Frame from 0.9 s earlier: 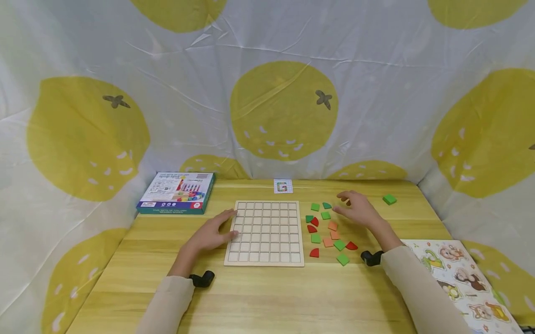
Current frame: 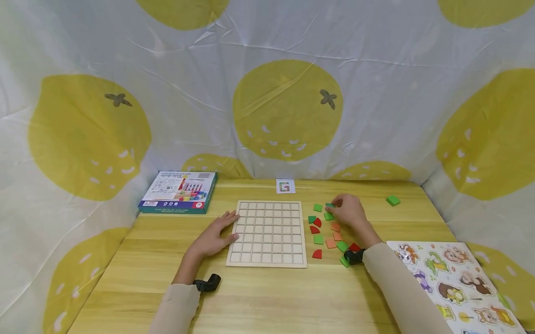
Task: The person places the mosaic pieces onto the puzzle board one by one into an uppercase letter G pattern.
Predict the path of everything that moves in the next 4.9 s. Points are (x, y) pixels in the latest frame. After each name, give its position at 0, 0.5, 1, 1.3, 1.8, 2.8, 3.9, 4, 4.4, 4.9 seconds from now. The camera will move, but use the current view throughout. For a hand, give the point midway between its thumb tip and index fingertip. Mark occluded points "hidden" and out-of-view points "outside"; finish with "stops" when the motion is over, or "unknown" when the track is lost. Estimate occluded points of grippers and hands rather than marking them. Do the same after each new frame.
dark green quarter-circle piece: (329, 205) (329, 204) (318, 199) (304, 201) (277, 209) (250, 212) stops
right hand: (324, 207) (324, 206) (313, 202) (298, 203) (270, 211) (243, 214) (250, 211) (254, 210) (277, 205) (313, 204)

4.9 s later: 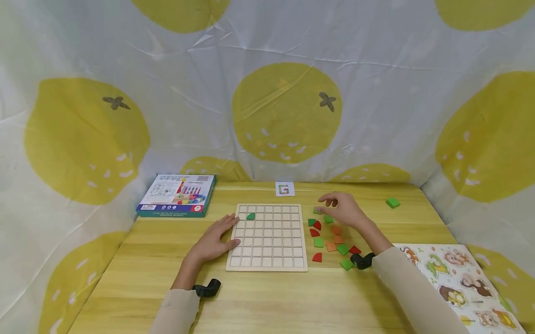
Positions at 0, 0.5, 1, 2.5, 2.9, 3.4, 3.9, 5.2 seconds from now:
light green square piece: (329, 219) (329, 219) (328, 218) (321, 213) (308, 212) (282, 213) (267, 214) (259, 216)
right hand: (313, 207) (327, 211) (327, 217) (319, 215) (305, 215) (280, 216) (263, 216) (257, 216)

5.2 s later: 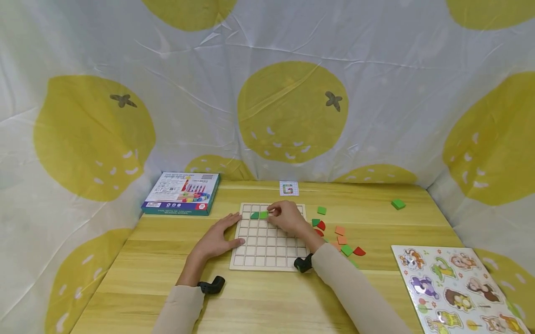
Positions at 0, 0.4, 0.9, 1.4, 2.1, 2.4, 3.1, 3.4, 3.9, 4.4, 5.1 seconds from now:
orange square piece: (340, 230) (340, 230) (340, 230) (340, 230) (342, 226) (342, 226) (336, 220) (328, 217) (303, 213) (280, 214) (274, 215)
right hand: (261, 215) (282, 211) (318, 216) (334, 224) (338, 228) (339, 228) (332, 222) (324, 219) (299, 215) (276, 215) (269, 216)

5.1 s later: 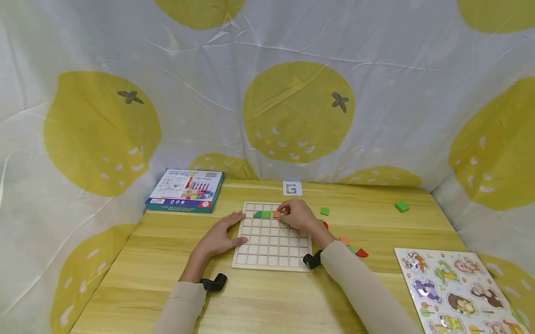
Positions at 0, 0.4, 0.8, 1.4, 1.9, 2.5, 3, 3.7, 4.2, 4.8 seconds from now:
right hand: (272, 215) (271, 216) (273, 216) (299, 213) (314, 218) (315, 225) (316, 221) (314, 223) (314, 222) (309, 217)

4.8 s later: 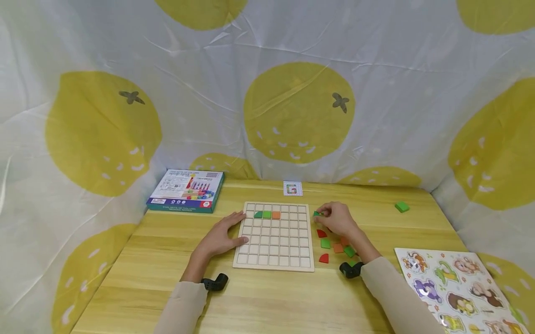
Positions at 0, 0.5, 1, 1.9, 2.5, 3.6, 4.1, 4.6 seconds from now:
dark green quarter-circle piece: (317, 213) (303, 210) (290, 212) (284, 215) stops
right hand: (310, 217) (297, 213) (282, 216) (277, 217) (290, 214) (322, 212) stops

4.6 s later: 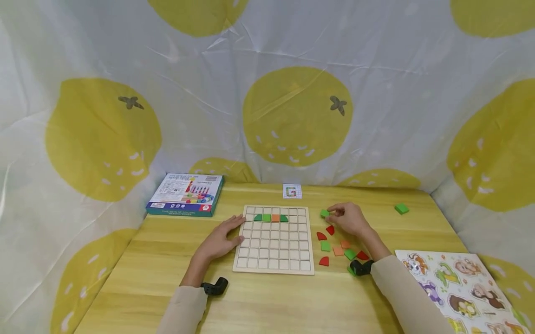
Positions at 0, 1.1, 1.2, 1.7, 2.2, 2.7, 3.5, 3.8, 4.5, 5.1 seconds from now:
light green square piece: (324, 214) (287, 217) (282, 217) (263, 224) (257, 225) stops
right hand: (322, 215) (283, 219) (278, 220) (258, 226) (253, 226) (253, 226) (287, 224) (312, 226) (338, 238) (342, 240)

